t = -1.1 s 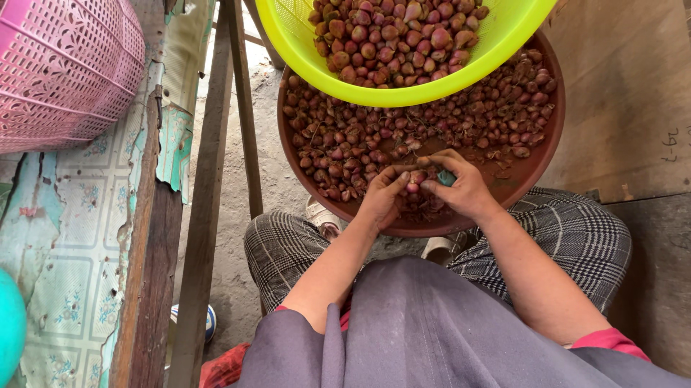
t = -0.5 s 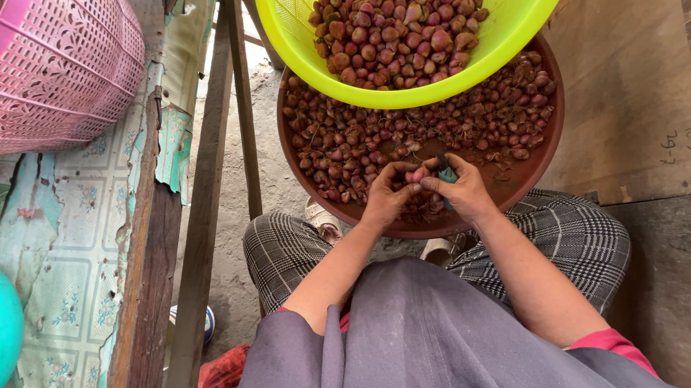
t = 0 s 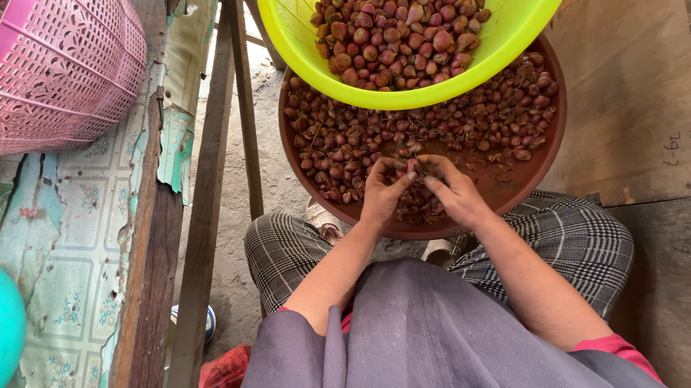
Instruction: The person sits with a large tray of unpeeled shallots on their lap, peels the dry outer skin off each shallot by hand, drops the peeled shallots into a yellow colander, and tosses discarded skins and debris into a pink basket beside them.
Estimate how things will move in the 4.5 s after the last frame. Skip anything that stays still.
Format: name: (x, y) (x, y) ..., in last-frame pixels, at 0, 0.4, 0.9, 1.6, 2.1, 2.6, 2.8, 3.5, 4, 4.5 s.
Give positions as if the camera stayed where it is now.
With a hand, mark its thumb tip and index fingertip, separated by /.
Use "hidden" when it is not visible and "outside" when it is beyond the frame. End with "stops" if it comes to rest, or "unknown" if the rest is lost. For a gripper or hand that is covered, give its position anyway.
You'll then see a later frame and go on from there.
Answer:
small red shallot: (411, 167) (411, 169) (410, 177) (409, 170) (409, 169) (415, 182) (412, 187) (389, 157) (396, 164) (400, 169)
small teal-handled knife: (446, 176) (445, 177) (444, 179) hidden hidden (446, 176) (446, 179) (418, 160) (430, 164) (430, 169)
left hand: (412, 176)/(402, 170) (409, 176)/(398, 168) (412, 185)/(407, 169) (411, 180)/(407, 160) (409, 178)/(404, 158) (410, 189)/(408, 169) (408, 183)/(405, 169) (385, 165)/(383, 145) (392, 172)/(392, 152) (394, 174)/(396, 154)
right hand: (429, 177)/(424, 158) (428, 175)/(421, 161) (425, 184)/(426, 174) (433, 185)/(421, 170) (432, 179)/(426, 163) (427, 181)/(427, 175) (432, 186)/(435, 177) (400, 169)/(402, 149) (411, 167)/(417, 143) (414, 170)/(417, 148)

